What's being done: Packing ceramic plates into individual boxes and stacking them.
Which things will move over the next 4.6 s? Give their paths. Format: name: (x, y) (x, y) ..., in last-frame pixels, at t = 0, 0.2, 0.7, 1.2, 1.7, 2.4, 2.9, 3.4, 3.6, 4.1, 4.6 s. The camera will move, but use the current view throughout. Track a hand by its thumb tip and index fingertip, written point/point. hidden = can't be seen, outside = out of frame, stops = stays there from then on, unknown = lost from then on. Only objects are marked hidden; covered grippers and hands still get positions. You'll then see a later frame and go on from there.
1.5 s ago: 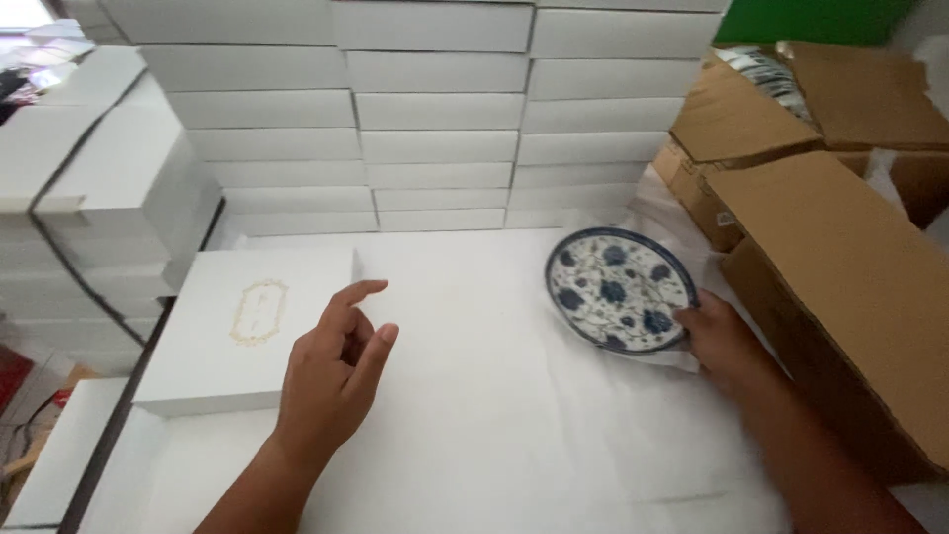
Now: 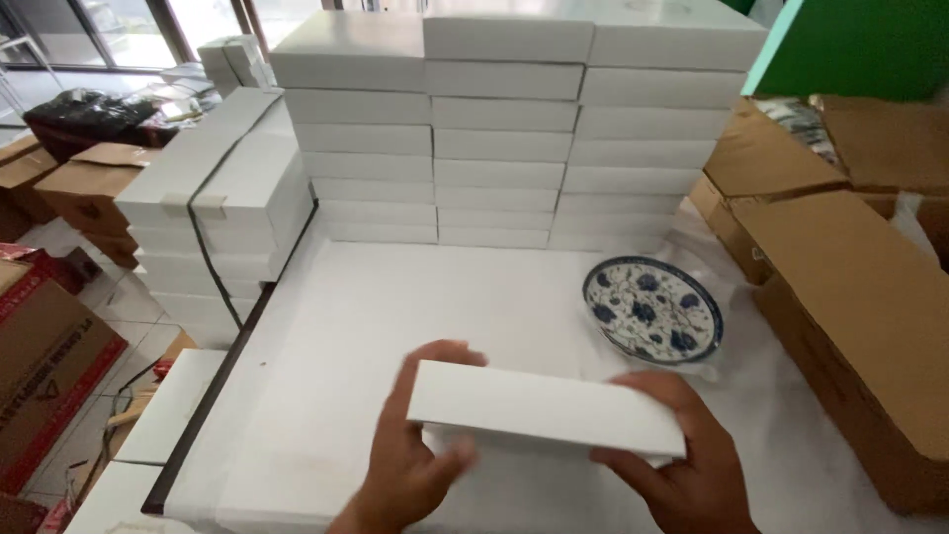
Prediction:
white box with gold emblem: (546, 418) (536, 423) (535, 487) (521, 490) (559, 475) (563, 475) (559, 472) (519, 430) (511, 408) (475, 330) (501, 350)
blue floral ceramic plate with paper liner: (651, 310) (651, 310) (651, 310) (651, 310) (651, 310) (651, 310) (651, 310) (651, 310) (651, 310) (657, 316) (696, 397)
left hand: (471, 436)/(468, 360) (474, 416)/(450, 379) (491, 489)/(436, 417) (486, 474)/(422, 397) (509, 463)/(494, 414) (435, 509)/(513, 398) outside/(587, 481) (364, 456)/(425, 369) (364, 433)/(416, 348) (390, 412)/(396, 321) (517, 449)/(531, 370)
right hand: (598, 443)/(618, 379) (593, 450)/(616, 374) (582, 491)/(579, 436) (562, 476)/(534, 441) (560, 381)/(538, 373) (619, 425)/(703, 314) (641, 401)/(711, 311) (670, 385)/(666, 343) (718, 334)/(704, 351) (704, 341)/(698, 335) (777, 443)/(764, 392)

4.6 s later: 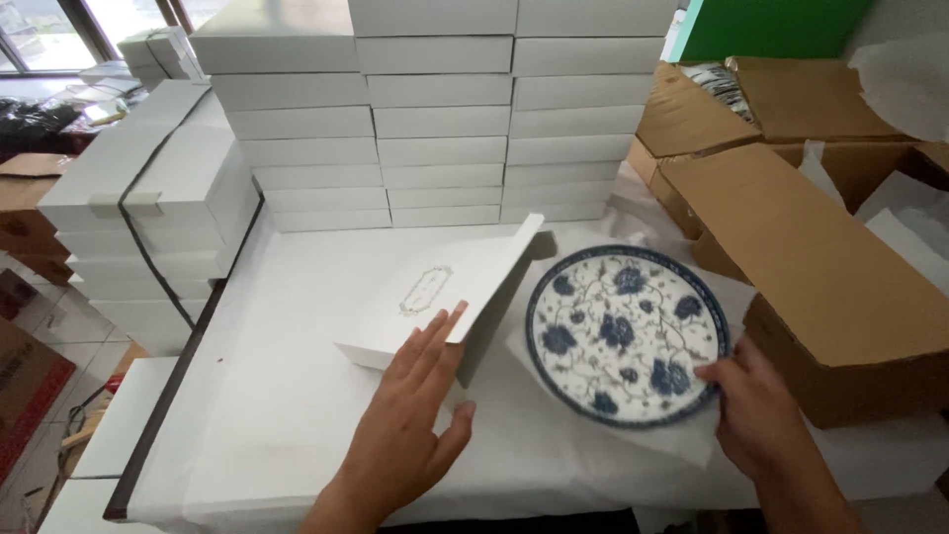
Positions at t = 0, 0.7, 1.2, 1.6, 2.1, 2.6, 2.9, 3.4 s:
white box with gold emblem: (437, 307) (511, 330) (510, 354) (529, 359) (519, 369) (504, 357) (483, 313) (485, 314)
blue floral ceramic plate with paper liner: (626, 337) (627, 374) hidden hidden hidden (482, 378) (466, 300) (462, 302)
left hand: (469, 404)/(475, 329) (550, 495)/(563, 442) (424, 351)/(415, 321) (459, 373)/(437, 336) (441, 382)/(478, 389) (366, 331)/(424, 313) (385, 357)/(374, 295) (424, 369)/(385, 295)
right hand: (705, 373)/(694, 331) (636, 372)/(646, 367) (613, 393)/(606, 349) (601, 396)/(590, 370) (701, 301)/(666, 265) (522, 346)/(498, 317) (511, 344)/(561, 327) (531, 331)/(591, 269)

